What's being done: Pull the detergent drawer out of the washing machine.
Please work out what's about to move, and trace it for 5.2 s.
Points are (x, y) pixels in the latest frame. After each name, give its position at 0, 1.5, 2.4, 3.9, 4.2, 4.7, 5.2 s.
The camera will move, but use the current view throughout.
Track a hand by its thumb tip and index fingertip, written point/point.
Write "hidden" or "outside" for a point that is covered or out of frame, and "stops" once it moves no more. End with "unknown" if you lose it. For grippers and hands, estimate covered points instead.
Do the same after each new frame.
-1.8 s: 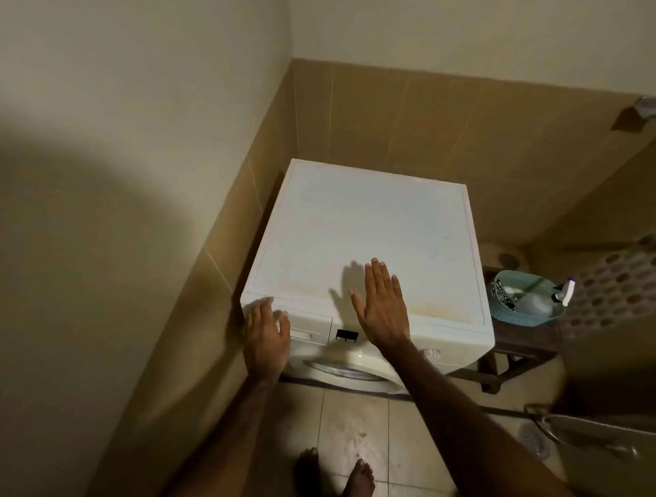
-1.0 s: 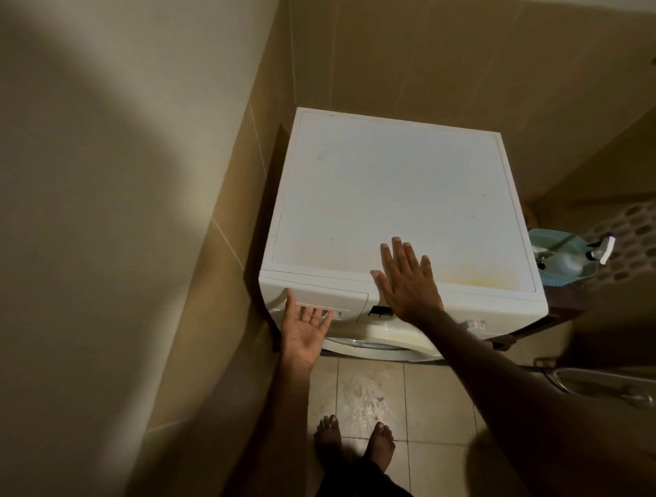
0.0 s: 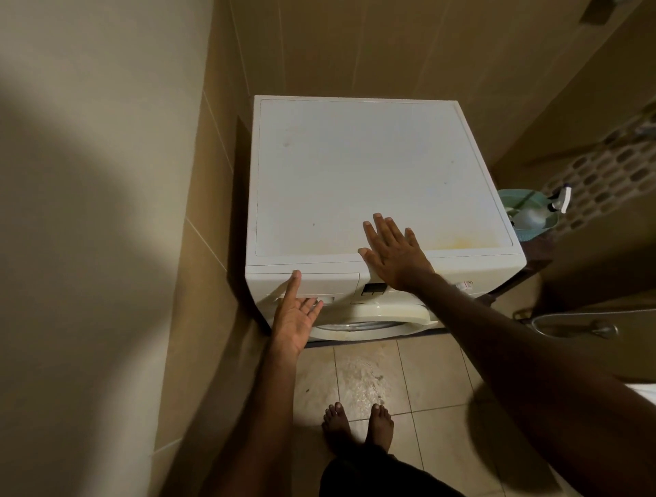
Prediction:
white detergent drawer with blue insert: (308, 286) (307, 319) (300, 318) (322, 368) (391, 368) (568, 406) outside
left hand: (303, 277)/(300, 279) (307, 343)/(303, 344) (307, 348)/(305, 346) (328, 417)/(325, 412) (393, 428)/(380, 411) (617, 481)/(556, 432) outside
right hand: (365, 249)/(369, 222) (354, 263)/(357, 239) (303, 315)/(309, 281) (339, 370)/(338, 333) (432, 379)/(429, 345) outside outside

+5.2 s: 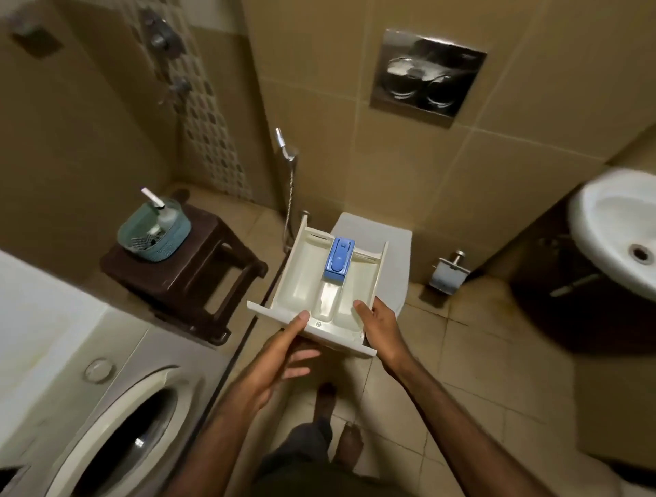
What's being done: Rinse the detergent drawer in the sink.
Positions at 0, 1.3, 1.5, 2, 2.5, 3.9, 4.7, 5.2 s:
white detergent drawer with blue insert: (330, 288) outside outside outside outside outside outside outside
left hand: (310, 319)/(310, 321) outside outside outside outside outside outside outside
right hand: (357, 302)/(354, 297) outside outside outside outside outside outside outside

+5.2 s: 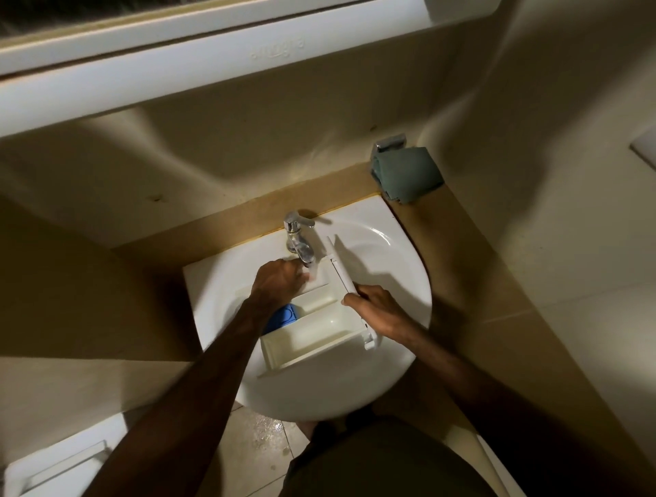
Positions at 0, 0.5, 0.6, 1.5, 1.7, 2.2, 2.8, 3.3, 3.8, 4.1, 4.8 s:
white detergent drawer with blue insert: (311, 310) (314, 309) (312, 311) (313, 305) (301, 306) (297, 305) (299, 305) (307, 306) (311, 309) (310, 309) (324, 313)
left hand: (309, 269)/(299, 270) (302, 272)/(299, 268) (299, 279)/(300, 266) (300, 303)/(323, 276) (323, 300)/(328, 273) (338, 305)/(323, 277) (324, 292)/(325, 273) (292, 303)/(314, 283) (298, 304)/(319, 288) (296, 310)/(323, 286) (309, 278)/(299, 269)
right hand: (344, 298)/(349, 310) (351, 303)/(347, 303) (349, 308)/(345, 297) (340, 320)/(349, 292) (339, 320)/(349, 293) (335, 320)/(348, 296) (339, 320)/(347, 296) (342, 319)/(352, 291) (347, 315)/(355, 289) (348, 317)/(354, 288) (359, 295)/(365, 306)

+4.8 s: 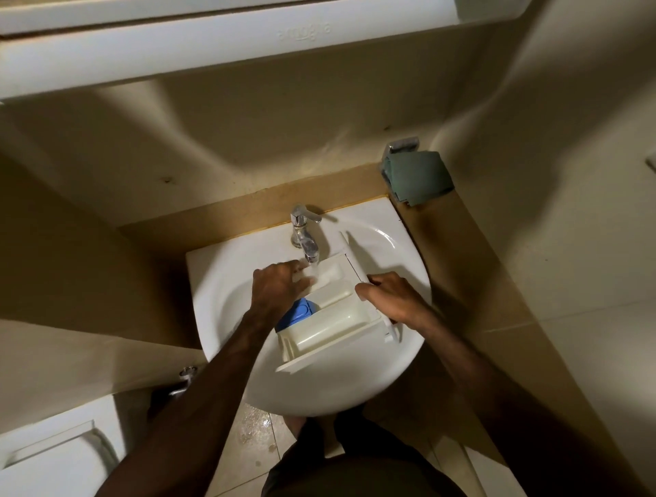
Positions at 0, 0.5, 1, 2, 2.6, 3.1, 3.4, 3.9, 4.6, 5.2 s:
white detergent drawer with blue insert: (324, 308) (328, 306) (339, 294) (361, 290) (357, 290) (339, 289) (335, 288) (331, 295) (326, 290) (346, 282)
left hand: (311, 272)/(302, 263) (332, 264)/(305, 277) (309, 265)/(293, 259) (305, 273)/(309, 274) (302, 270)/(304, 267) (296, 280)/(303, 279) (280, 281)/(288, 278) (326, 283)/(313, 295) (343, 287)/(345, 271) (293, 292)/(297, 286)
right hand: (360, 292)/(366, 304) (364, 288)/(367, 298) (378, 279)/(381, 288) (398, 270)/(407, 288) (403, 283)/(400, 292) (385, 289)/(381, 270) (374, 293)/(381, 264) (359, 304)/(371, 266) (364, 300)/(375, 264) (384, 293)/(387, 275)

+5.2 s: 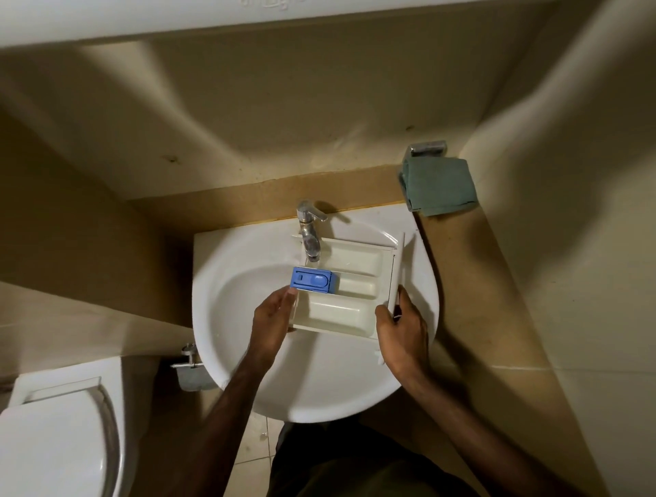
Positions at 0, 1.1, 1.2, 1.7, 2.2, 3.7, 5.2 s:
white detergent drawer with blue insert: (344, 288) (328, 312) (328, 312) (322, 313) (313, 309) (320, 309) (320, 308)
left hand: (288, 289)/(295, 284) (309, 263)/(297, 262) (295, 261)/(284, 256) (275, 273)/(297, 285) (271, 272)/(300, 281) (271, 274)/(296, 280) (274, 274)/(291, 281)
right hand: (380, 307)/(391, 288) (386, 328)/(383, 336) (387, 328)/(383, 334) (376, 339)/(391, 338) (290, 321)/(314, 295) (288, 320)/(313, 310) (286, 332)/(328, 311)

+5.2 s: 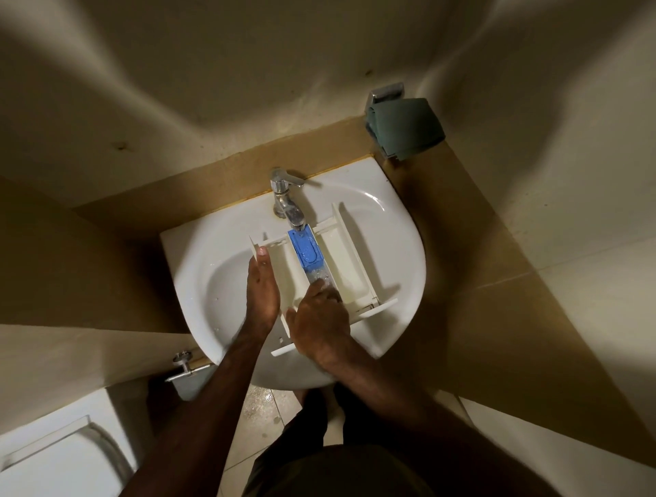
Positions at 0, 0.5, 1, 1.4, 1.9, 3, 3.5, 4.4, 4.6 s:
white detergent drawer with blue insert: (317, 276) (317, 275) (317, 275) (317, 275) (316, 279) (341, 276) (346, 272) (330, 273) (330, 267)
left hand: (262, 253)/(280, 258) (261, 248)/(277, 253) (262, 248)/(280, 254) (262, 250)/(281, 249) (270, 258)/(281, 258) (298, 255)/(300, 255) (295, 233)/(296, 243) (296, 249)/(287, 246) (306, 266)/(297, 243)
right hand: (291, 306)/(326, 276) (277, 282)/(306, 275) (303, 311)/(320, 298) (291, 302)/(321, 279) (304, 312)/(318, 292) (381, 272)/(385, 280) (385, 266)/(392, 273) (369, 273)/(371, 264) (369, 267)/(369, 262)

